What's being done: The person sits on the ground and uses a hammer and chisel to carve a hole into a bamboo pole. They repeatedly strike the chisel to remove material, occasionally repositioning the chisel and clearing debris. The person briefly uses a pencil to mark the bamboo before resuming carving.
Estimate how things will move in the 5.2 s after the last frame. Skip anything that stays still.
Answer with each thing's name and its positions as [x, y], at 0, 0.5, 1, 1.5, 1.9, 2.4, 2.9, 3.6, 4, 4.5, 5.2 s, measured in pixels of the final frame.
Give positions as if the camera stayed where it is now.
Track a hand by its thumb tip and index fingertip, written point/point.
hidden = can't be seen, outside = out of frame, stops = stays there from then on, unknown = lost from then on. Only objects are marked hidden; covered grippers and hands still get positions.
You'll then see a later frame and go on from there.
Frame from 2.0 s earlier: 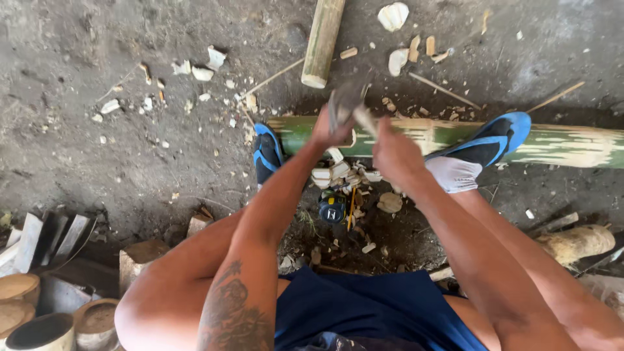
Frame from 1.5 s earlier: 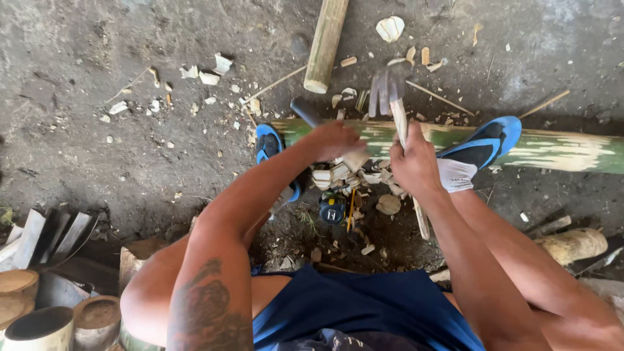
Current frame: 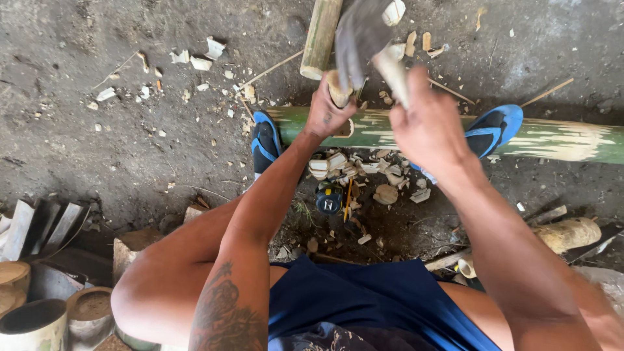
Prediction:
claw hammer with wooden handle: [384, 60] [408, 63] [359, 109] [390, 103] [400, 98] [354, 114] [345, 112] [369, 107] [412, 98] [421, 43] [377, 81]
chisel with wooden handle: [338, 93] [337, 102] [349, 115] [363, 129] [350, 94] [335, 112] [330, 121] [356, 152] [338, 66] [349, 69] [358, 89]
left hand: [354, 101]/[344, 75] [353, 109]/[341, 86] [373, 125]/[371, 107] [372, 143]/[378, 115] [369, 108]/[358, 83] [349, 111]/[335, 91] [351, 125]/[337, 107] [352, 153]/[363, 136] [357, 65]/[336, 47] [363, 74]/[348, 64] [376, 87]/[353, 66]
right hand: [403, 109]/[408, 95] [414, 108]/[418, 90] [376, 145]/[384, 125] [398, 134]/[404, 121] [405, 132]/[409, 120] [379, 138]/[384, 122] [373, 137]/[372, 122] [387, 143]/[393, 128] [420, 133]/[422, 124] [429, 86]/[434, 69] [403, 105]/[408, 82]

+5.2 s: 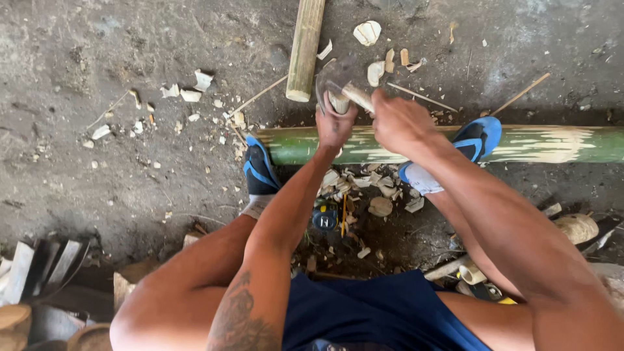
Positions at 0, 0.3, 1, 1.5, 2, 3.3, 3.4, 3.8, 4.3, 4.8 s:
claw hammer with wooden handle: [353, 95] [419, 20] [382, 102] [393, 91] [378, 99] [380, 129] [391, 125] [399, 126] [380, 118] [396, 118]
chisel with wooden handle: [337, 102] [339, 94] [317, 105] [321, 107] [321, 118] [334, 123] [334, 117] [334, 121] [330, 134] [340, 133]
left hand: [354, 99]/[330, 81] [352, 99]/[338, 90] [338, 103]/[330, 95] [338, 107]/[331, 99] [347, 119]/[337, 107] [351, 127]/[334, 106] [353, 126]/[339, 106] [355, 123]/[345, 110] [355, 136]/[347, 117] [358, 145]/[354, 128]
right hand: [379, 116]/[383, 93] [406, 59]/[420, 27] [394, 135]/[399, 123] [404, 127]/[409, 113] [392, 130]/[397, 111] [396, 160]/[402, 147] [404, 160]/[408, 148] [409, 156]/[415, 143] [400, 150]/[402, 138] [401, 151]/[406, 133]

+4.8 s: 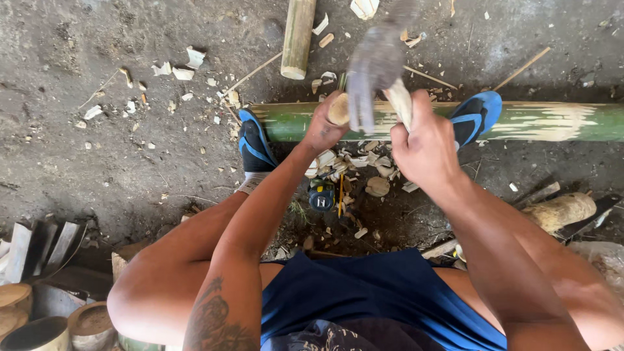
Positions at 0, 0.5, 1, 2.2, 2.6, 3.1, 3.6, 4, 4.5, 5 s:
claw hammer with wooden handle: [394, 92] [362, 118] [391, 105] [380, 91] [375, 89] [375, 98] [373, 100] [332, 89] [314, 101] [341, 90]
chisel with wooden handle: [338, 110] [342, 124] [330, 75] [342, 103] [333, 106] [301, 98] [292, 100] [289, 104] [304, 110] [326, 107]
left hand: [357, 123]/[353, 105] [354, 130]/[353, 110] [349, 80]/[340, 64] [364, 114]/[364, 98] [357, 120]/[358, 98] [315, 93]/[296, 82] [311, 93]/[308, 96] [311, 97]/[308, 94] [325, 104]/[321, 99] [342, 110]/[334, 102]
right hand: [399, 126]/[405, 107] [383, 141]/[388, 124] [399, 136]/[404, 124] [398, 126]/[401, 114] [395, 126]/[395, 110] [389, 128]/[393, 113] [383, 130]/[387, 120] [356, 115]/[356, 99] [349, 109]/[342, 99] [374, 118]/[374, 106]

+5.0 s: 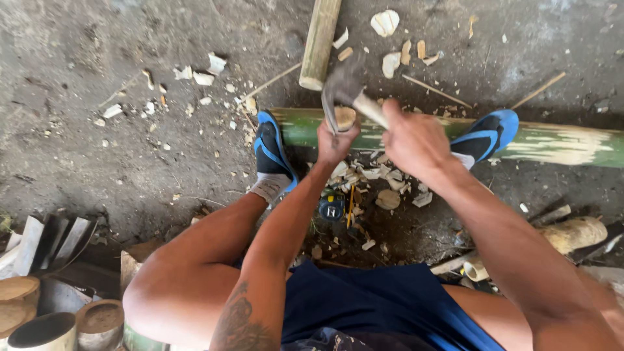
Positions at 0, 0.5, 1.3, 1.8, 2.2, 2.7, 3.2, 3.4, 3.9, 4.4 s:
claw hammer with wooden handle: [363, 104] [383, 108] [370, 141] [402, 101] [370, 124] [407, 175] [400, 208] [377, 192] [380, 258] [408, 159]
chisel with wooden handle: [343, 119] [327, 102] [346, 140] [347, 96] [358, 141] [355, 164] [356, 162] [351, 155] [350, 161] [359, 93]
left hand: [359, 123]/[351, 114] [343, 109]/[337, 100] [362, 127]/[355, 114] [364, 102]/[350, 83] [374, 146]/[372, 118] [347, 189]/[376, 168] [352, 189]/[376, 162] [355, 185]/[373, 160] [350, 180]/[361, 157] [380, 107]/[368, 79]
right hand: [394, 133]/[394, 121] [408, 142]/[410, 129] [391, 155]/[394, 148] [409, 131]/[414, 123] [384, 145]/[388, 134] [399, 189]/[411, 183] [392, 215]/[394, 203] [378, 205]/[386, 199] [360, 225]/[369, 211] [399, 173]/[410, 168]

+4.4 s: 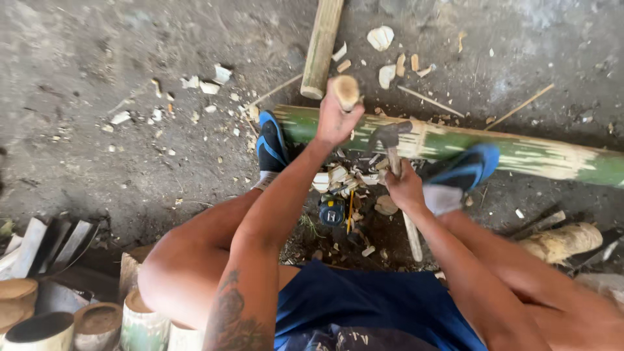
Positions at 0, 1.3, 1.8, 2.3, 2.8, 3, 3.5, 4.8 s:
claw hammer with wooden handle: [393, 158] [393, 157] [387, 139] [394, 133] [402, 129] [392, 134] [394, 135] [399, 207]
chisel with wooden handle: [346, 97] [306, 122] [321, 127] [325, 122] [333, 136] [335, 136] [369, 69] [364, 168]
long green bamboo pole: [444, 144] [444, 144] [457, 148] [447, 146] [449, 139] [453, 141] [460, 123] [460, 123]
left hand: [365, 109]/[354, 84] [325, 138]/[352, 115] [342, 126]/[355, 113] [346, 132]/[350, 116] [360, 129]/[362, 123] [363, 129]/[365, 122] [361, 89]/[363, 59] [349, 187]/[377, 171]
right hand: [386, 171]/[396, 167] [384, 164]/[392, 164] [384, 153]/[392, 135] [394, 149]/[397, 128] [402, 144]/[405, 123] [394, 147]/[398, 129] [395, 148]/[399, 130] [394, 208]/[401, 206]

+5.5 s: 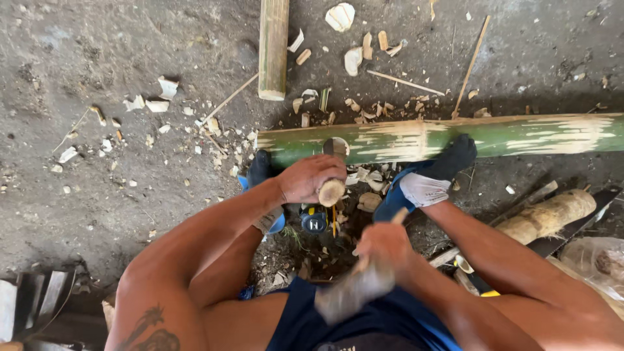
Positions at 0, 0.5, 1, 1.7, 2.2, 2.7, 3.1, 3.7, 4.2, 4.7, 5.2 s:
claw hammer with wooden handle: [363, 278] [358, 224] [359, 229] [327, 214] [340, 184] [419, 171] [373, 233] [369, 226] [376, 294] [380, 189] [369, 233]
chisel with wooden handle: [331, 175] [340, 167] [323, 177] [320, 169] [336, 158] [342, 162] [340, 182] [347, 181] [350, 180] [340, 170] [348, 178]
left hand: [330, 199]/[344, 175] [344, 201]/[365, 178] [314, 198]/[338, 183] [316, 187]/[330, 171] [342, 200]/[353, 173] [338, 161]/[350, 152] [337, 200]/[354, 199] [340, 199]/[363, 188] [346, 197]/[365, 182] [338, 179]/[360, 168] [344, 196]/[361, 180]
right hand: [347, 237]/[356, 231] [359, 234]/[367, 230] [359, 239]/[368, 232] [328, 218]/[350, 207] [347, 192]/[361, 192] [419, 185]/[427, 188] [375, 245]/[395, 236] [369, 244]/[390, 231] [371, 298]/[387, 259] [379, 209]/[394, 204] [373, 244]/[393, 227]

